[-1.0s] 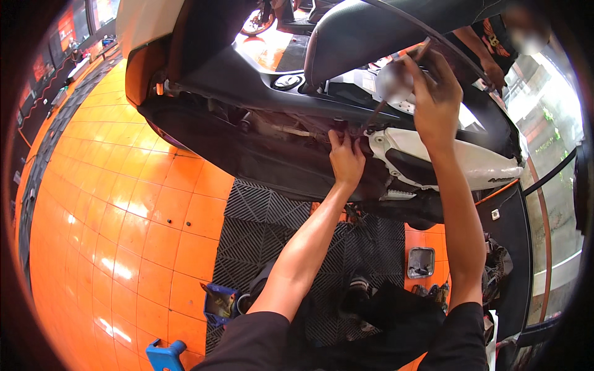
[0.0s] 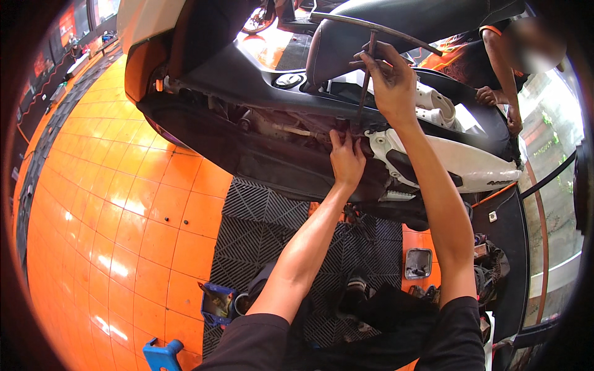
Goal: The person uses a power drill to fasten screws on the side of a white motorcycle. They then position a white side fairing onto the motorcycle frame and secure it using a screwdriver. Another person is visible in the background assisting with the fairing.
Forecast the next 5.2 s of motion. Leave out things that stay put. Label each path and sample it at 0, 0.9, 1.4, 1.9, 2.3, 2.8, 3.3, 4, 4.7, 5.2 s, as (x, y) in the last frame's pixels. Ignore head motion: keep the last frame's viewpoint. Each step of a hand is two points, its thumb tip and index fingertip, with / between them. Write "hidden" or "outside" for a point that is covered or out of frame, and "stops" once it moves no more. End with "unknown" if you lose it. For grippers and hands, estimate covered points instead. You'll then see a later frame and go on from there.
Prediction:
T-handle socket wrench: (368, 72) (358, 72) (356, 72) (354, 75) (353, 81) (358, 78) (351, 78) (353, 77) (361, 76) (367, 74)
right hand: (365, 57)/(366, 51) (350, 57)/(355, 53) (349, 61)/(349, 57) (343, 63)/(344, 63) (340, 68)/(337, 70) (346, 70)/(337, 74) (342, 71)/(341, 69) (346, 74)/(347, 72) (351, 71)/(350, 72) (359, 69)/(355, 71)

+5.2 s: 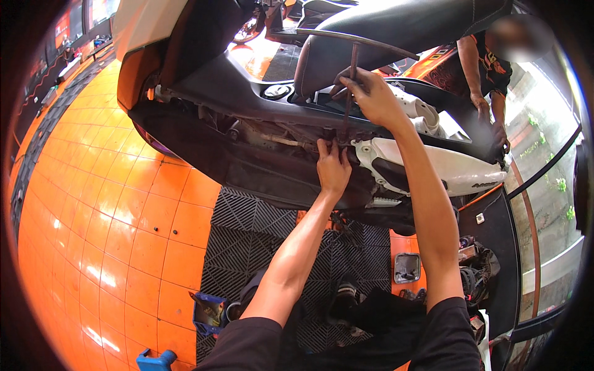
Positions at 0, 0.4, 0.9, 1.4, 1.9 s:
T-handle socket wrench: (352, 85) (345, 84) (343, 86) (330, 90) (348, 83)
right hand: (344, 80)/(340, 82) (337, 82)/(334, 84) (333, 89)/(333, 87) (323, 92)/(322, 92) (339, 85)/(350, 84)

